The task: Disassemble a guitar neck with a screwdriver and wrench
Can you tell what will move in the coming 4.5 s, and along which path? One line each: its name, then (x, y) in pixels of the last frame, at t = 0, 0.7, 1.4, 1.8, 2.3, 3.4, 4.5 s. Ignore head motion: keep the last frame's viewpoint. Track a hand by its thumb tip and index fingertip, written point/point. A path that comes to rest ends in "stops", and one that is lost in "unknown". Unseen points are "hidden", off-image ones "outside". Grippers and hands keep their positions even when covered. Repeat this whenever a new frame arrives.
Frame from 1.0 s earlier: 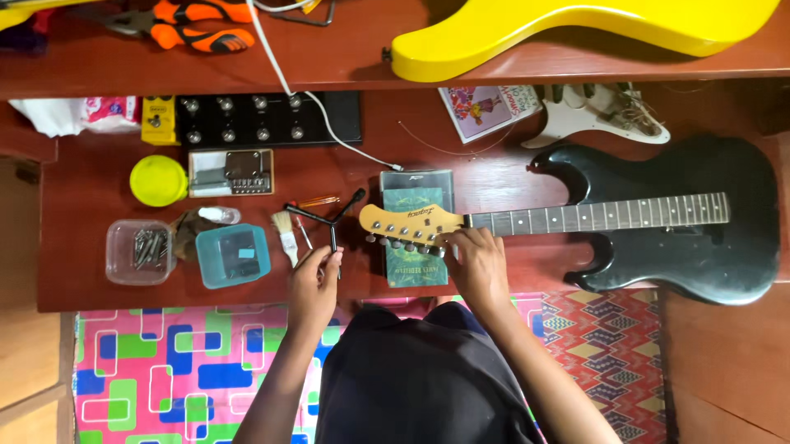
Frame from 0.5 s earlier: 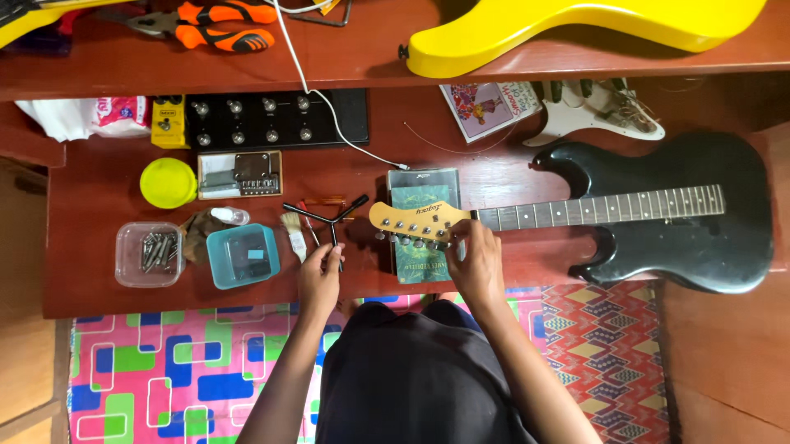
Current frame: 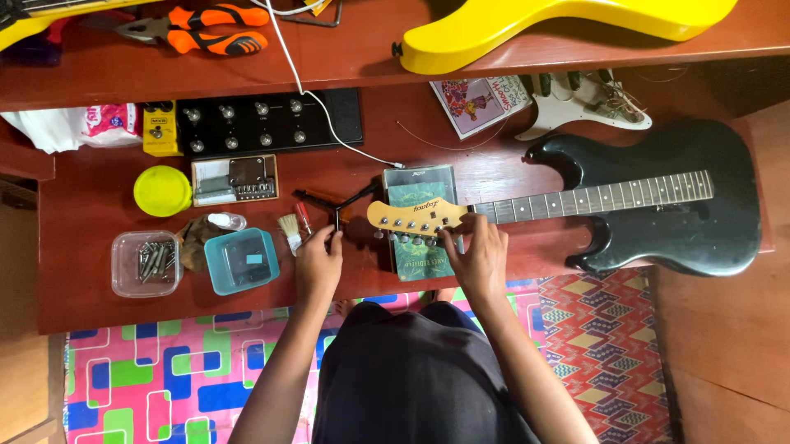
left hand: (337, 233)/(334, 228) (367, 235)/(366, 226) (451, 232)/(454, 230) (454, 232)/(458, 223) (455, 228)/(454, 227) stops
right hand: (445, 234)/(459, 223) (457, 240)/(459, 227) (469, 262)/(463, 251) (460, 254)/(452, 244) (456, 234)/(455, 236) (443, 245)/(451, 240) (437, 249)/(442, 246)

